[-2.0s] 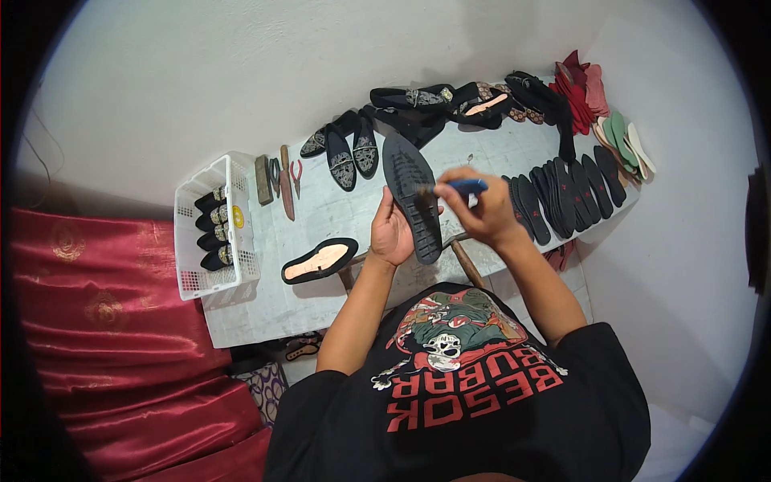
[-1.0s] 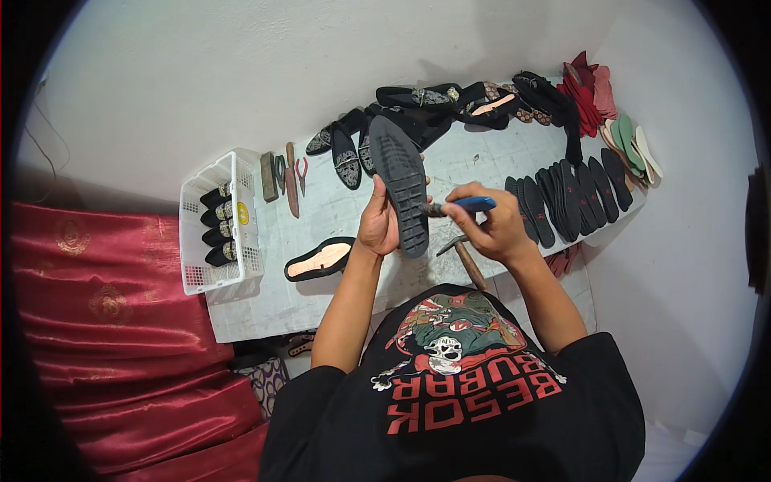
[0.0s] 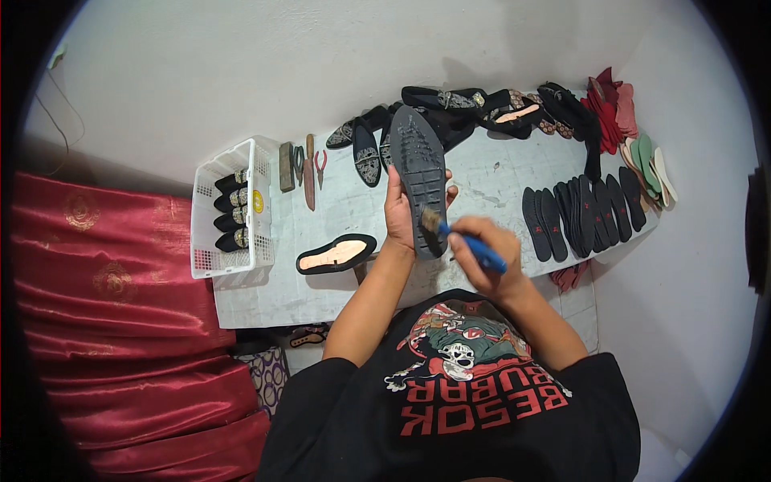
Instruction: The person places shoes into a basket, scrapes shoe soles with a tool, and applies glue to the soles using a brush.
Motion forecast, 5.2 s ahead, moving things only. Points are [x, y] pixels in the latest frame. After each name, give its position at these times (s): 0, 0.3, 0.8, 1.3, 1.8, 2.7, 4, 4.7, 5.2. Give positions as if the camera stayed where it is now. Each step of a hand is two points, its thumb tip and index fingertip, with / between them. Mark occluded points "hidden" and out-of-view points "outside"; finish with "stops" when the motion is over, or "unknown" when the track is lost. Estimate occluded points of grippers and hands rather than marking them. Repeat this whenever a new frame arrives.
black rubber shoe sole: [422, 181] [428, 187] [448, 200] [452, 199] [446, 188] [444, 199] [388, 200] [417, 207] [398, 213]
blue-handled glue brush: [464, 240] [466, 201] [477, 191] [471, 235] [468, 243] [473, 262] [421, 287] [463, 206] [434, 279]
left hand: [388, 169]/[427, 158] [397, 173]/[433, 166] [417, 183]/[457, 179] [422, 180]/[465, 174] [412, 169]/[462, 155] [407, 183]/[461, 173] [353, 187]/[387, 163] [383, 191]/[426, 186] [366, 196]/[412, 182]
right hand: [449, 241]/[456, 225] [458, 205]/[465, 189] [472, 190]/[478, 176] [463, 240]/[469, 224] [460, 250]/[466, 237] [462, 260]/[467, 256] [410, 295]/[414, 283] [450, 214]/[456, 201] [428, 286]/[431, 275]

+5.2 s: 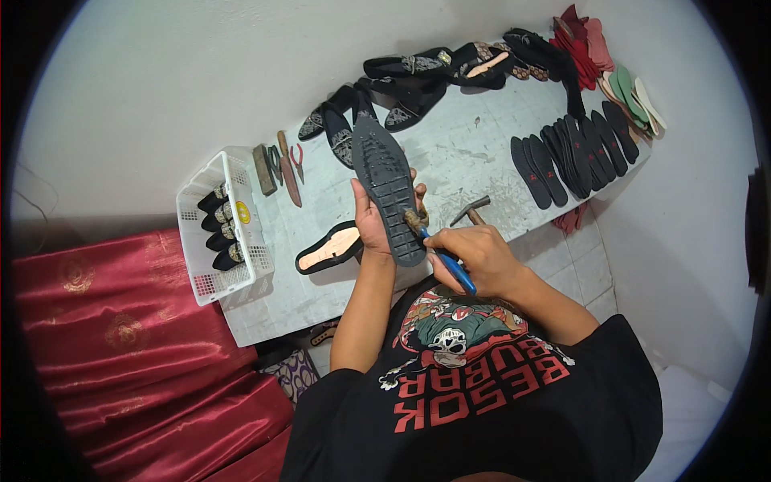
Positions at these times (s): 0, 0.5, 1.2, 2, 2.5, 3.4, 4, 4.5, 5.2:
black rubber shoe sole: [388, 190] [381, 229] [396, 279] [425, 266] [410, 246] [339, 246] stops
blue-handled glue brush: [440, 252] [501, 179] [415, 212] stops
left hand: [351, 179]/[396, 155] [354, 224]/[374, 195] [370, 292]/[390, 265] [421, 274]/[434, 255] [392, 277]/[387, 254] [322, 276]/[311, 249] stops
right hand: [435, 261]/[437, 249] [499, 194]/[494, 182] [430, 223]/[411, 216] [435, 245]/[447, 252] [441, 245]/[428, 221] [374, 256]/[356, 221] [378, 252]/[362, 212] stops

